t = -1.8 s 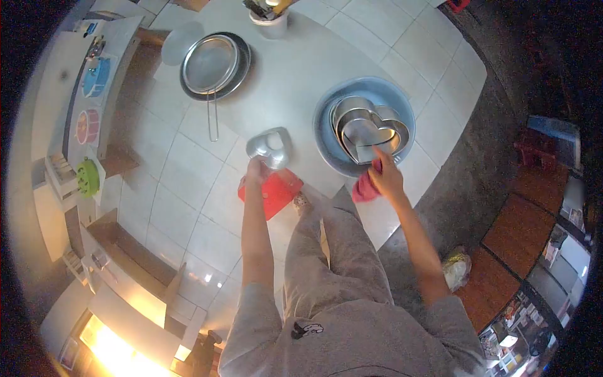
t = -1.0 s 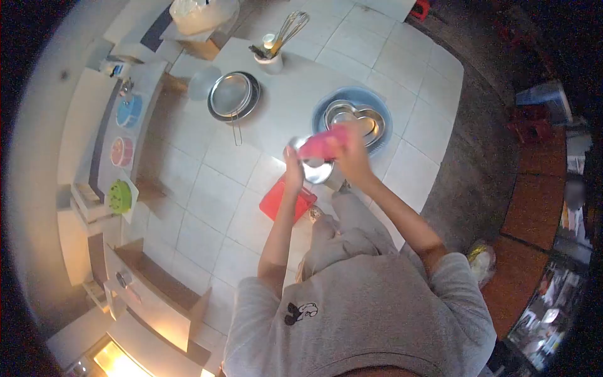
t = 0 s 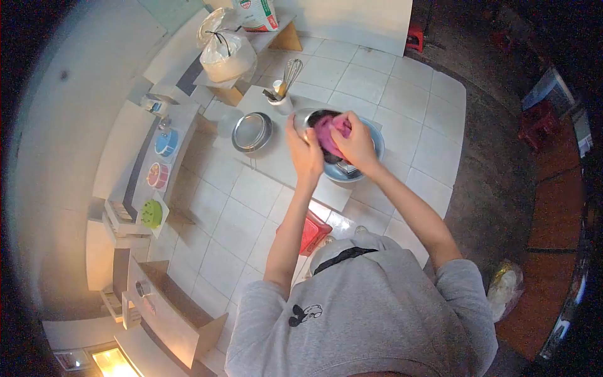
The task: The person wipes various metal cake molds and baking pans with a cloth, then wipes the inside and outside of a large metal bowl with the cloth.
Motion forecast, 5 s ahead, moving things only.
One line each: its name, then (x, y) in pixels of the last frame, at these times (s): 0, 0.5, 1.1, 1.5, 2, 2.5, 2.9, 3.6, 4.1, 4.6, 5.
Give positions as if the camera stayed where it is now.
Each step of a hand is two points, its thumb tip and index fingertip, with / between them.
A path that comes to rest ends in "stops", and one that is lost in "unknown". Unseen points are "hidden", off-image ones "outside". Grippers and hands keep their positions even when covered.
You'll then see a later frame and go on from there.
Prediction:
pink cloth: (330, 133) (324, 133) (326, 125) (305, 96) (328, 102) (327, 172) (303, 121) (329, 126) (336, 126) (334, 113) (308, 99)
heart-shaped metal mold with hole in base: (321, 135) (324, 131) (325, 122) (295, 141) (300, 127) (288, 132) (313, 160) (323, 141) (318, 136) (313, 116) (314, 132)
left hand: (315, 128)/(296, 116) (311, 127)/(296, 108) (327, 126)/(297, 109) (267, 124)/(270, 120) (301, 108)/(284, 100) (282, 119)/(265, 107) (314, 152)/(303, 117) (293, 122)/(296, 117) (302, 111)/(303, 106) (301, 112)/(295, 92) (315, 122)/(298, 92)
right hand: (327, 138)/(329, 131) (326, 115)/(318, 115) (331, 113)/(322, 110) (331, 93)/(326, 76) (306, 133)/(302, 125) (328, 144)/(318, 144) (322, 127)/(296, 115) (325, 126)/(312, 107) (318, 120)/(312, 99) (330, 102)/(334, 87) (309, 108)/(303, 94)

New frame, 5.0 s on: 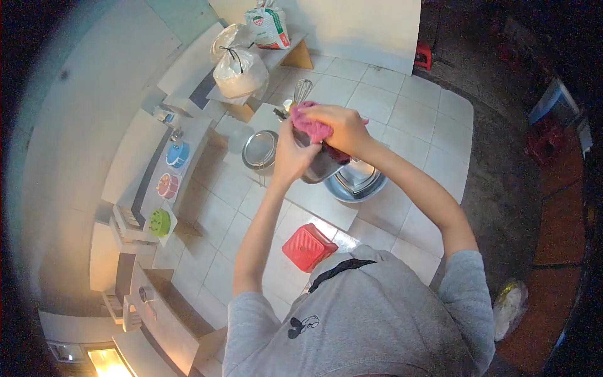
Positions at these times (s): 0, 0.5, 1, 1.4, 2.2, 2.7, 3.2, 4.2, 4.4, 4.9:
pink cloth: (313, 124) (329, 138) (310, 132) (323, 139) (318, 120) (301, 110) (338, 119) (350, 120) (338, 123) (310, 129)
heart-shaped metal mold with hole in base: (318, 156) (307, 139) (311, 160) (285, 134) (284, 126) (301, 141) (300, 130) (324, 146) (315, 150) (294, 127)
left hand: (320, 146)/(304, 117) (311, 144)/(286, 108) (305, 150)/(273, 114) (297, 144)/(238, 133) (278, 129)/(247, 108) (300, 145)/(278, 109) (304, 144)/(270, 113) (297, 156)/(298, 149) (282, 143)/(299, 148) (299, 139)/(305, 152)
right hand: (313, 133)/(307, 120) (331, 130)/(333, 113) (317, 142)/(298, 116) (319, 134)/(321, 123) (313, 123)/(314, 106) (304, 118)/(294, 103) (330, 116)/(330, 103) (329, 126)/(325, 118) (332, 127)/(330, 112) (312, 133)/(311, 100)

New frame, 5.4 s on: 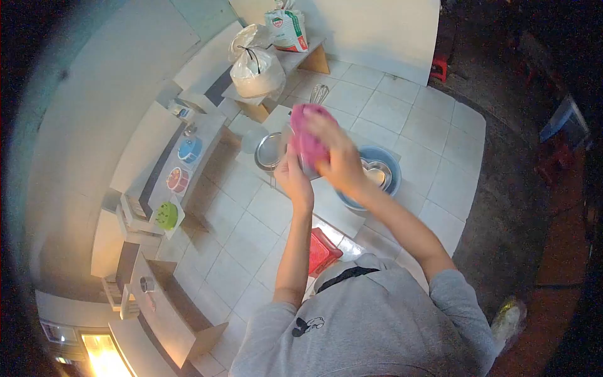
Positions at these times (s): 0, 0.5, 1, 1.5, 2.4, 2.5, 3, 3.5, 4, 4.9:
pink cloth: (309, 134) (307, 174) (310, 131) (311, 128) (346, 134) (349, 135) (310, 139) (294, 108) (299, 126) (301, 133)
heart-shaped metal mold with hole in base: (303, 151) (289, 145) (293, 155) (294, 167) (308, 145) (307, 142) (302, 140) (294, 144) (293, 153) (314, 172)
left hand: (291, 148)/(306, 150) (266, 146)/(279, 138) (295, 157)/(301, 174) (299, 170)/(300, 186) (304, 171)/(304, 168) (295, 160)/(297, 158) (297, 151)/(310, 161) (296, 151)/(306, 161) (300, 161)/(304, 172) (289, 162)/(304, 160)
right hand: (309, 148)/(308, 119) (312, 193)/(304, 176) (297, 135)/(306, 122) (288, 137)/(283, 130) (340, 129)/(341, 122) (341, 130)/(345, 122) (311, 156)/(304, 132) (286, 105)/(285, 97) (291, 121)/(293, 107) (300, 162)/(297, 133)

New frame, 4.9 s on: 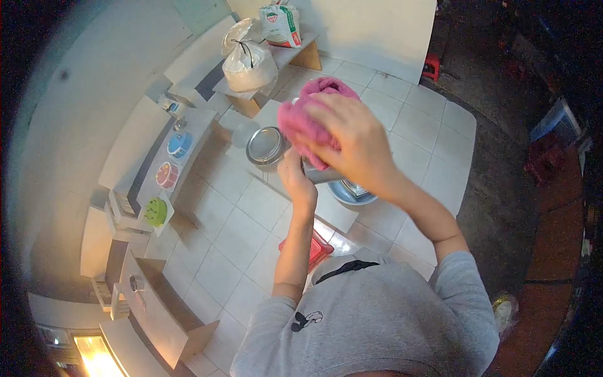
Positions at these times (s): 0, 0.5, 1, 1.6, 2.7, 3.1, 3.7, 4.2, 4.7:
pink cloth: (313, 118) (376, 131) (302, 157) (318, 186) (337, 168) (363, 195) (369, 192) (378, 196) (376, 200)
heart-shaped metal mold with hole in base: (318, 160) (284, 142) (297, 172) (286, 145) (332, 195) (341, 201) (358, 184) (359, 176) (359, 149)
left hand: (294, 149)/(308, 149) (254, 153)/(264, 140) (274, 159)/(286, 147) (252, 156)/(269, 144) (310, 172)/(321, 172) (319, 177)/(329, 181) (347, 175)/(349, 170) (346, 169)/(349, 165) (339, 191)/(332, 191)
right hand: (310, 147)/(309, 118) (381, 129)/(374, 117) (319, 177)/(310, 177) (308, 151)/(304, 150) (342, 167)/(342, 155) (353, 192)/(355, 189) (363, 182)/(366, 191) (369, 190)/(380, 197) (378, 188)/(376, 192)

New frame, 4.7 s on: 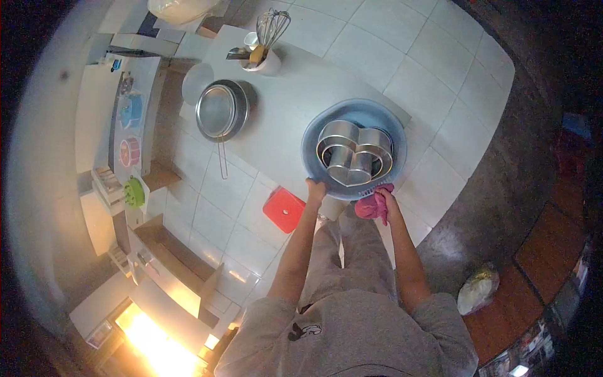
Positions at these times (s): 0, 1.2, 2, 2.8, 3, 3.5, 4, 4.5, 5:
pink cloth: (373, 205) (346, 285) (226, 233) (232, 138) (225, 147) (227, 184) (273, 195) (274, 190) (157, 153)
blue plastic basin with nested molds: (354, 149) (354, 117) stops
metal sieve nested with round pan: (218, 111) (218, 111) (204, 117) (232, 112) (227, 118) (231, 154) (287, 170) (289, 164) (248, 182)
large metal bowl: (223, 110) (223, 110) (223, 110) (225, 109) (225, 115) (226, 121) (218, 118) (224, 119) (162, 115)
left hand: (323, 183)/(315, 177) (226, 155)/(226, 155) (192, 161)/(191, 160) (199, 109)/(204, 109) (197, 108)/(204, 111) (199, 122)/(205, 113) (192, 123)/(195, 113) (202, 131)/(205, 125) (142, 142)/(153, 132)
right hand: (379, 187)/(375, 189) (348, 272)/(345, 281) (226, 221)/(230, 224) (240, 128)/(246, 132) (234, 138)/(238, 141) (235, 178)/(236, 174) (283, 192)/(284, 190) (288, 185)/(286, 180) (152, 164)/(169, 145)

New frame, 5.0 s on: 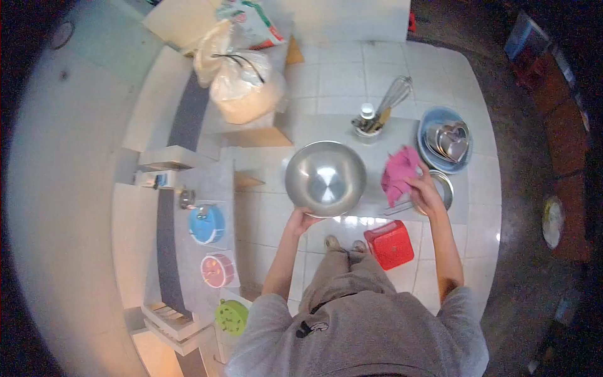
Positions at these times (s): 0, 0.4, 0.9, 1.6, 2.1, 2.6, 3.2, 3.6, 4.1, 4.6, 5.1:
pink cloth: (400, 174) (256, 204) (227, 267) (239, 269) (210, 224) (190, 217) (179, 194) (185, 272) (231, 182) (186, 242) (273, 260)
large metal bowl: (326, 179) (280, 175) (211, 214) (213, 204) (193, 210) (232, 197) (224, 202) (220, 187) (270, 197) (266, 220) (259, 224)
left hand: (312, 211)/(315, 201) (271, 233)/(266, 212) (221, 268)/(212, 251) (235, 268)/(222, 249) (228, 265)/(210, 244) (251, 269)/(238, 252) (250, 273)/(233, 251) (244, 256)/(229, 240) (277, 256)/(257, 235) (268, 273)/(264, 251) (263, 282)/(249, 251)
right hand: (407, 180)/(410, 163) (264, 214)/(257, 201) (224, 267)/(218, 256) (238, 273)/(229, 262) (232, 230)/(219, 212) (198, 219)/(182, 198) (195, 200)/(177, 176) (180, 259)/(164, 245) (222, 170)/(214, 171) (222, 240)/(198, 242) (292, 269)/(284, 261)

